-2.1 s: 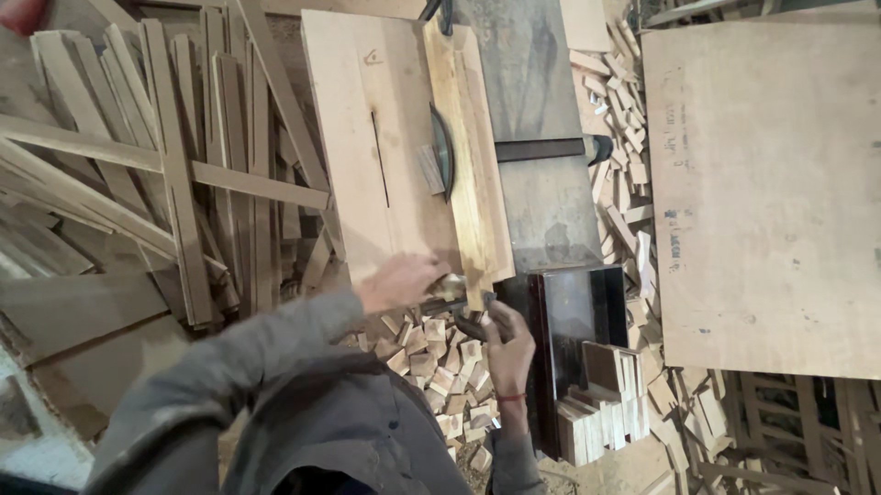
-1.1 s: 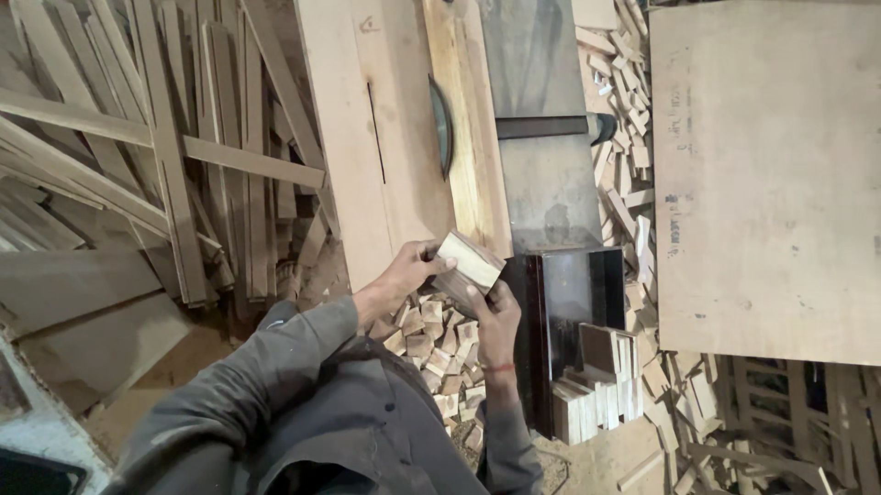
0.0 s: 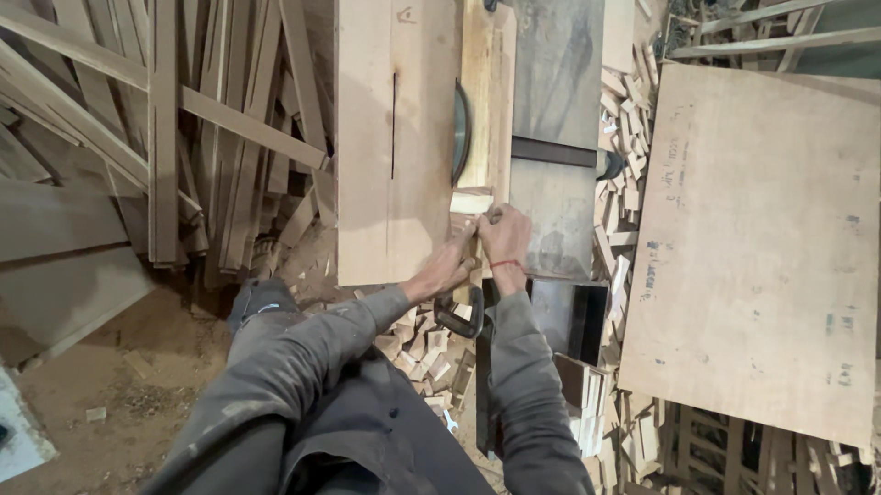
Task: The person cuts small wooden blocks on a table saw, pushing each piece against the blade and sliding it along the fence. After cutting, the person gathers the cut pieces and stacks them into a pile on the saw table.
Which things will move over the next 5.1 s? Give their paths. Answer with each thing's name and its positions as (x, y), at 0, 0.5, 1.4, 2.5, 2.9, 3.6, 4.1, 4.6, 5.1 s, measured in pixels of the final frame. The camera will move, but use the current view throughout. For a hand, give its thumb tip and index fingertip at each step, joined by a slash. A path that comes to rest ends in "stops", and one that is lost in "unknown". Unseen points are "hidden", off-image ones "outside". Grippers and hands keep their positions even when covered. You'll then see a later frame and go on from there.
small wooden block with brown and pale grain: (471, 205) (475, 179) (478, 162) (454, 260) (453, 314) (470, 238) (471, 214) (473, 189) (475, 172)
small wooden offcut wedge: hidden hidden hidden (435, 164) (432, 220) hidden hidden hidden hidden
left hand: (475, 261)/(474, 219) (476, 233)/(480, 187) (485, 223)/(482, 171) (422, 261)/(435, 246) (416, 228)/(411, 224) (441, 275)/(444, 246) (474, 268)/(474, 217) (483, 253)/(482, 206) (487, 234)/(481, 183)
right hand: (479, 214)/(489, 216) (483, 184)/(491, 181) (484, 164)/(494, 164) (474, 288)/(484, 269) (459, 324)/(458, 312) (481, 243)/(490, 250) (480, 222)/(490, 224) (484, 195)/(495, 196) (484, 177)/(498, 180)

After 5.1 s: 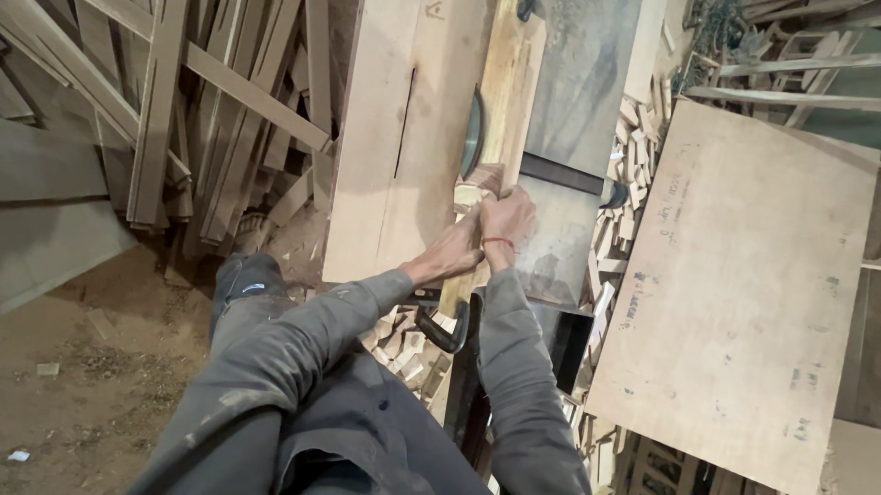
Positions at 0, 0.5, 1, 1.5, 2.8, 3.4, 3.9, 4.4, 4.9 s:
small wooden block with brown and pale grain: (478, 184) (480, 176) (484, 169) (492, 141) (386, 392) hidden hidden hidden hidden
small stack of square wooden blocks: (545, 413) (545, 413) (545, 413) (545, 413) (545, 413) (546, 412) (547, 382) (526, 356) (515, 361)
left hand: (481, 250)/(483, 197) (495, 235)/(492, 188) (490, 239)/(493, 180) (484, 237)/(493, 200) (384, 372)/(395, 351) (355, 342)/(368, 327) (327, 340)/(338, 321) (342, 339)/(352, 319) (343, 342)/(353, 323)
right hand: (486, 191)/(500, 196) (491, 182)/(501, 187) (491, 171)/(504, 176) (487, 140)/(504, 148) (393, 395)/(401, 384) (529, 409)/(575, 420) (534, 385)/(576, 381) (502, 360)/(549, 378) (531, 373)/(526, 367)

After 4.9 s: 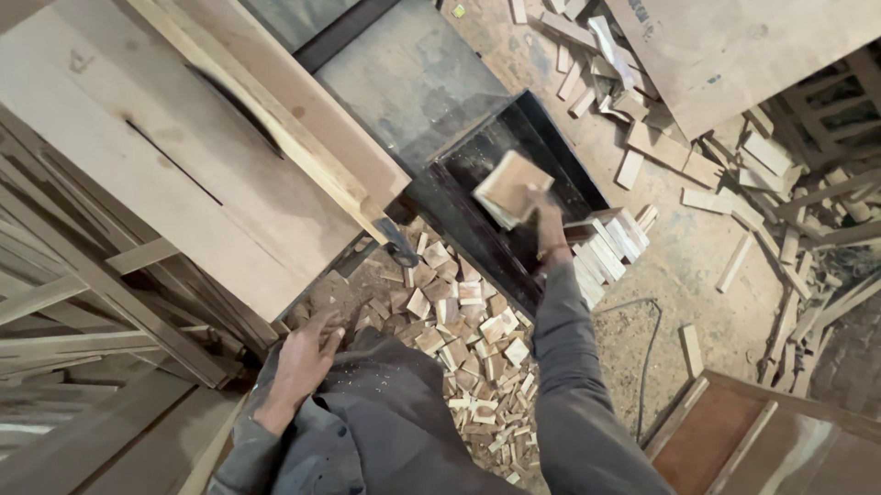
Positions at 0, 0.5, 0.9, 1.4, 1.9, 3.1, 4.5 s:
square wooden block with pale edges: (516, 184) (506, 187) (464, 232) (372, 273) (329, 199) (313, 149) (265, 110)
left hand: (340, 332)/(336, 312) (345, 329)/(341, 309) (369, 300)/(363, 276) (359, 283)/(366, 265) (306, 242)/(305, 235) (349, 187)/(318, 157) (325, 162)/(287, 117)
right hand: (528, 188)/(530, 185) (502, 212)/(522, 165) (503, 217)/(444, 216) (389, 298)/(400, 223) (340, 192)/(347, 177) (332, 147)/(346, 142) (275, 99)/(292, 90)

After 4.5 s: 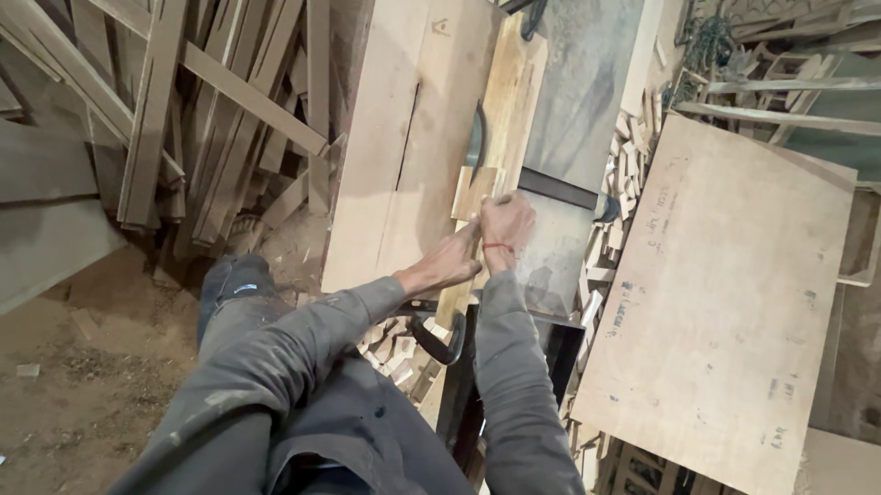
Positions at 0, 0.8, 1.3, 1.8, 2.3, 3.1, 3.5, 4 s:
square wooden block with pale edges: (476, 193) (484, 162) (516, 181) (449, 325) (432, 299) (464, 242) (465, 243) (471, 218)
left hand: (475, 262)/(482, 211) (479, 262)/(480, 218) (394, 251)/(398, 204) (422, 194)/(439, 182) (421, 299)/(421, 287) (447, 283)/(458, 246) (447, 293)/(455, 248) (457, 265)/(464, 221)
right hand: (486, 194)/(499, 201) (494, 161)/(504, 167) (520, 188)/(534, 192) (443, 328)/(453, 315) (384, 352)/(390, 342) (472, 254)/(477, 258) (470, 252)/(478, 256) (483, 227)/(489, 229)

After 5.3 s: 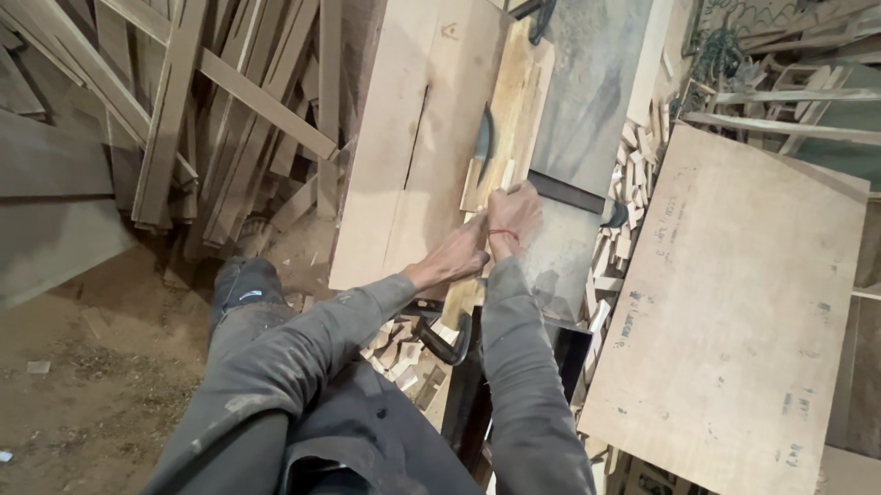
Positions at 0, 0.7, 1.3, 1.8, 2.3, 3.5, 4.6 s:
square wooden block with pale edges: (489, 184) (503, 146) (417, 307) (442, 344) (443, 316) (471, 248) (483, 203)
pale wooden offcut strip: hidden (473, 160) (473, 160) (427, 259) hidden hidden hidden
left hand: (478, 252)/(487, 204) (425, 275)/(441, 251) (395, 308)/(409, 291) (417, 268)/(435, 256) (424, 315)/(429, 310) (450, 295)/(460, 254) (480, 256)/(483, 206)
right hand: (504, 187)/(508, 189) (507, 146)/(514, 150) (432, 317)/(435, 307) (441, 353)/(453, 341) (450, 332)/(454, 316) (476, 259)/(486, 262) (489, 204)/(502, 207)

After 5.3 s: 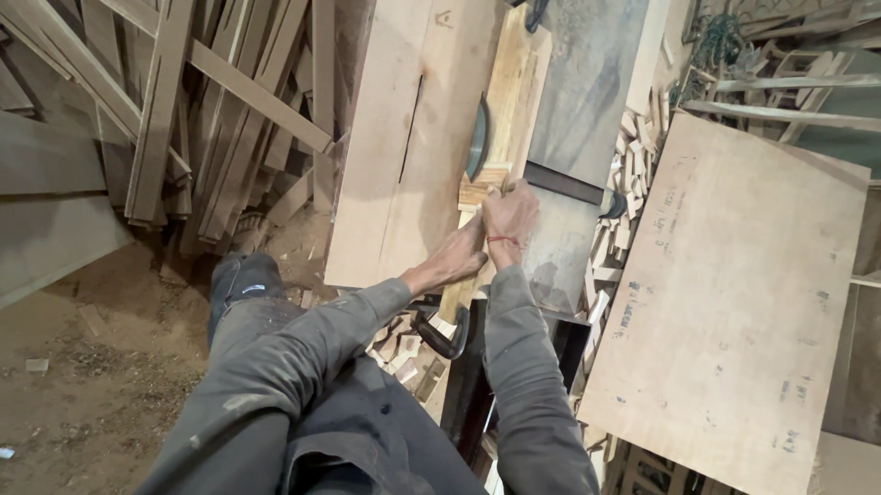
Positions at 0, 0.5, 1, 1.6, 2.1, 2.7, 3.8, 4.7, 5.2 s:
square wooden block with pale edges: (483, 188) (485, 183) (499, 162) (445, 339) (440, 287) (469, 232) (478, 201) (483, 188) (486, 182)
left hand: (478, 254)/(485, 196) (484, 248)/(489, 190) (488, 228)/(494, 192) (422, 229)/(435, 203) (426, 295)/(430, 290) (456, 269)/(463, 235) (474, 261)/(484, 220) (487, 252)/(491, 194) (491, 246)/(487, 197)
right hand: (490, 187)/(506, 190) (492, 180)/(507, 182) (497, 155)/(515, 159) (451, 343)/(466, 323) (421, 339)/(426, 325) (471, 239)/(484, 237) (484, 202)/(498, 208) (495, 186)/(505, 189) (499, 178)/(507, 181)

